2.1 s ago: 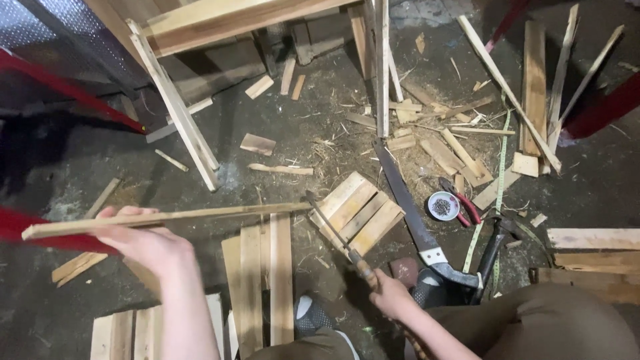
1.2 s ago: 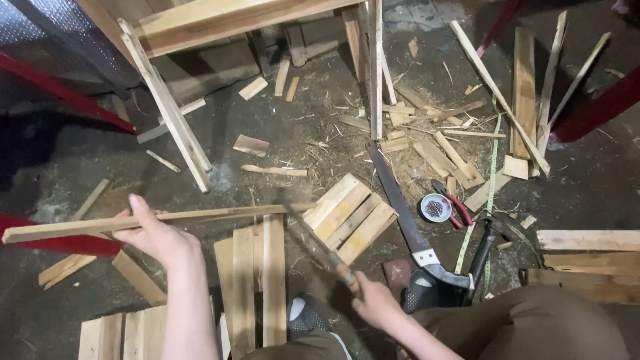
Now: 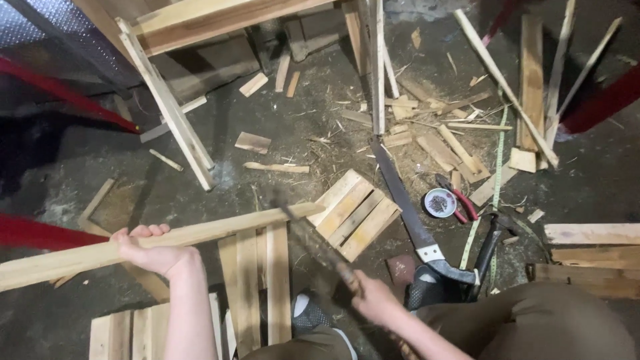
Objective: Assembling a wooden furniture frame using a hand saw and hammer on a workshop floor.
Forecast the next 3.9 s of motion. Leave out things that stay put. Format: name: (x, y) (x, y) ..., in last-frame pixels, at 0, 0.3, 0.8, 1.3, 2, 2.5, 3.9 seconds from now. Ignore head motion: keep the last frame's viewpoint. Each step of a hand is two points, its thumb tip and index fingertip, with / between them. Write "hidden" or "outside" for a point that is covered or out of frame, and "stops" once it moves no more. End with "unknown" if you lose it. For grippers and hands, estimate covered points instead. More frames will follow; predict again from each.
long pale wooden plank: (160, 240) (161, 238) (162, 238) (164, 236) (154, 239) (156, 238) (167, 218)
hooked knife with wooden handle: (335, 263) (322, 271) (331, 271) (343, 255) (337, 263) (380, 230) (327, 263)
left hand: (124, 235)/(127, 236) (122, 232)/(133, 246) (124, 234)/(134, 247) (129, 233)/(128, 235) (40, 254)/(56, 248) outside/(22, 235) (136, 201)/(143, 204)
right hand: (356, 300)/(351, 277) (346, 311)/(337, 290) (352, 308)/(342, 286) (364, 295)/(363, 268) (367, 299)/(353, 282) (393, 279)/(387, 250) (356, 310)/(357, 275)

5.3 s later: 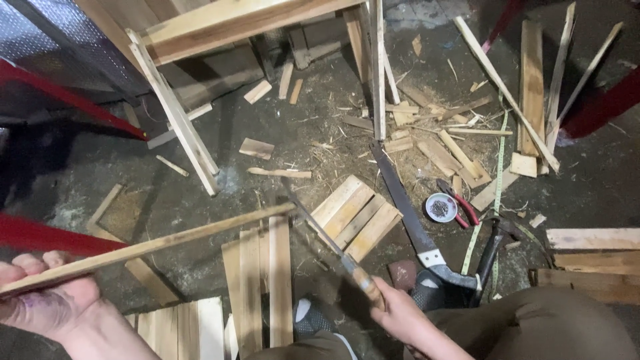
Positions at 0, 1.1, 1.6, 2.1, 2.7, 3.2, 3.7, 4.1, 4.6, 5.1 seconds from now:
long pale wooden plank: (145, 248) (156, 238) (154, 233) (156, 236) (140, 235) (146, 219) (178, 209) (177, 212) (175, 210) (169, 217)
hooked knife with wooden handle: (346, 260) (370, 237) (365, 248) (395, 237) (354, 254) (354, 248) (325, 255) (318, 256) (318, 256) (328, 252)
left hand: outside/(19, 285) outside/(1, 281) outside/(3, 269) outside/(7, 272) outside/(21, 251) (116, 210)/(122, 203) (153, 202)/(174, 183) (153, 206)/(177, 190) (156, 205)/(180, 192) (146, 212)/(170, 198)
right hand: (375, 312)/(365, 284) (393, 298)/(389, 260) (391, 307)/(388, 272) (407, 285)/(404, 257) (377, 297)/(373, 269) (376, 297)/(369, 274) (347, 303)/(344, 274) (344, 305)/(338, 279) (352, 305)/(341, 277) (352, 297)/(343, 273)

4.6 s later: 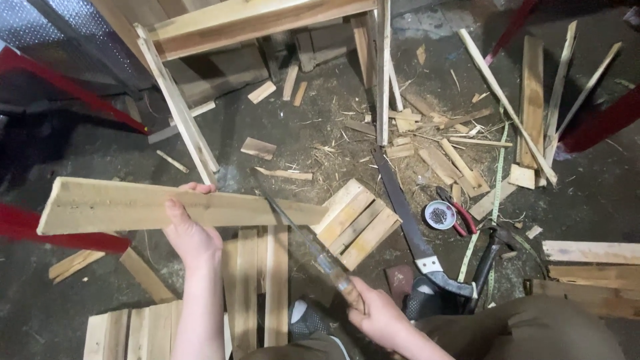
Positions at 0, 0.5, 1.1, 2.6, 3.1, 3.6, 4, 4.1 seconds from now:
long pale wooden plank: (185, 208) (179, 214) (177, 215) (176, 213) (178, 210) (177, 210) (168, 211) (168, 209)
hooked knife with wooden handle: (322, 260) (332, 257) (338, 255) (346, 254) (342, 255) (341, 259) (352, 255) (341, 257)
left hand: (168, 202)/(190, 190) (157, 208)/(180, 195) (156, 211)/(178, 196) (158, 209)/(184, 195) (163, 209)/(186, 195) (166, 204)/(186, 190) (197, 193)/(204, 198) (194, 191)/(201, 196)
right hand: (355, 311)/(344, 282) (355, 303)/(346, 278) (358, 300)/(353, 276) (362, 296)/(358, 275) (364, 302)/(363, 273) (363, 299)/(361, 273) (369, 297)/(370, 273) (361, 303)/(361, 272)

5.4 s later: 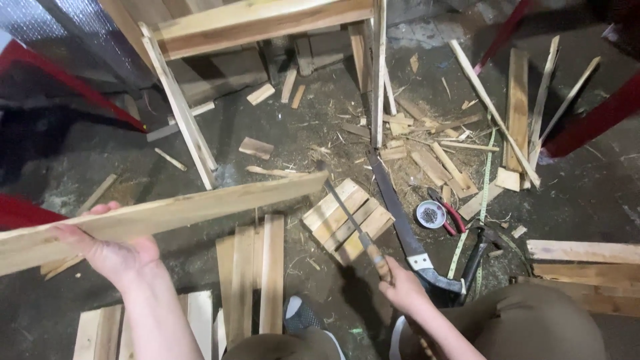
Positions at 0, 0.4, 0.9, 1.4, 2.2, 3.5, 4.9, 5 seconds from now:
long pale wooden plank: (160, 216) (147, 202) (217, 200) (208, 217) (207, 215) (211, 215) (226, 215) (223, 218)
hooked knife with wooden handle: (364, 238) (351, 248) (327, 256) (319, 276) (319, 269) (319, 270) (305, 250) (295, 263)
left hand: (55, 232)/(79, 220) (172, 186)/(182, 186) (118, 163)/(131, 155) (101, 196)/(110, 184) (97, 189)/(109, 187) (102, 190)/(113, 187) (148, 207)/(174, 194) (145, 213)/(164, 205)
right hand: (382, 285)/(379, 258) (372, 297)/(371, 264) (363, 322)/(354, 287) (349, 335)/(340, 299) (348, 328)/(337, 299) (355, 333)/(341, 306) (368, 298)/(344, 272) (366, 298)/(332, 280)

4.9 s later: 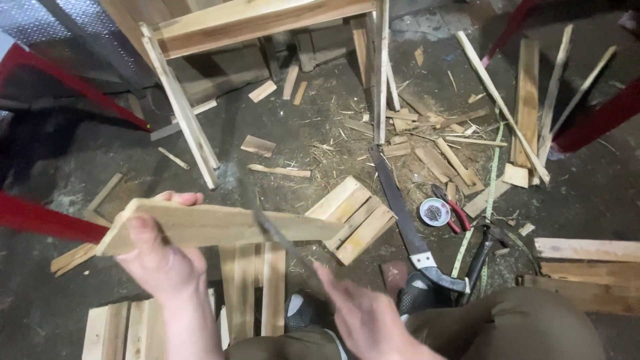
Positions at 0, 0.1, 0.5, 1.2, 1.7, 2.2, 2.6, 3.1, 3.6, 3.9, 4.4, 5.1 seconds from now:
long pale wooden plank: (215, 226) (212, 230) (217, 234) (217, 233) (217, 232) (220, 225) (232, 224) (258, 214) (263, 208) (230, 207) (214, 214) (209, 223)
hooked knife with wooden handle: (300, 257) (290, 270) (318, 270) (323, 250) (326, 258) (333, 243) (568, 181) (492, 236) (490, 245) stops
reddish-brown sandpaper piece: (394, 274) (394, 274) (394, 274) (394, 274) (394, 274) (394, 274) (394, 274) (394, 274) (391, 269) (394, 268) (268, 171) (280, 209)
left hand: (132, 223)/(162, 206) (129, 229)/(152, 218) (123, 240)/(154, 222) (116, 241)/(158, 225) (118, 238)/(137, 218) (126, 223)/(145, 215) (168, 209)/(162, 189) (208, 205)/(218, 195) (226, 206)/(221, 181) (175, 201)/(160, 182) (164, 200)/(141, 173) (157, 215)/(133, 192)
right hand: (366, 304)/(342, 277) (364, 304)/(329, 285) (341, 298)/(337, 287) (349, 289)/(342, 284) (343, 273)/(342, 298) (360, 276)/(351, 277) (551, 235)/(538, 220) (503, 257)/(502, 256) (403, 271)/(385, 256) (400, 273)/(395, 262) (285, 178)/(267, 158) (292, 226)/(280, 198)

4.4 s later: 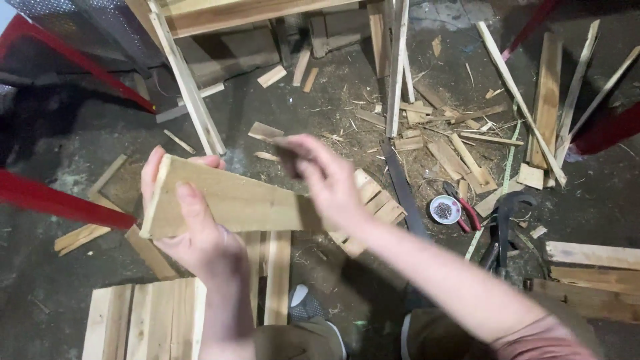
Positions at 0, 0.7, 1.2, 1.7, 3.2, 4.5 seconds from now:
long pale wooden plank: (235, 201) (227, 211) (230, 215) (223, 218) (231, 213) (242, 216)
reddish-brown sandpaper piece: (290, 158) (295, 198) (324, 204) (315, 214) (355, 202) (327, 219)
left hand: (184, 184)/(159, 153) (174, 199)/(149, 174) (172, 206)/(148, 177) (173, 207)/(165, 185) (187, 194)/(190, 172) (213, 203)/(214, 187)
right hand: (304, 166)/(286, 144) (306, 216)/(295, 187) (332, 214)/(321, 193) (324, 219)/(314, 197) (351, 202)/(369, 182) (338, 220)/(329, 207)

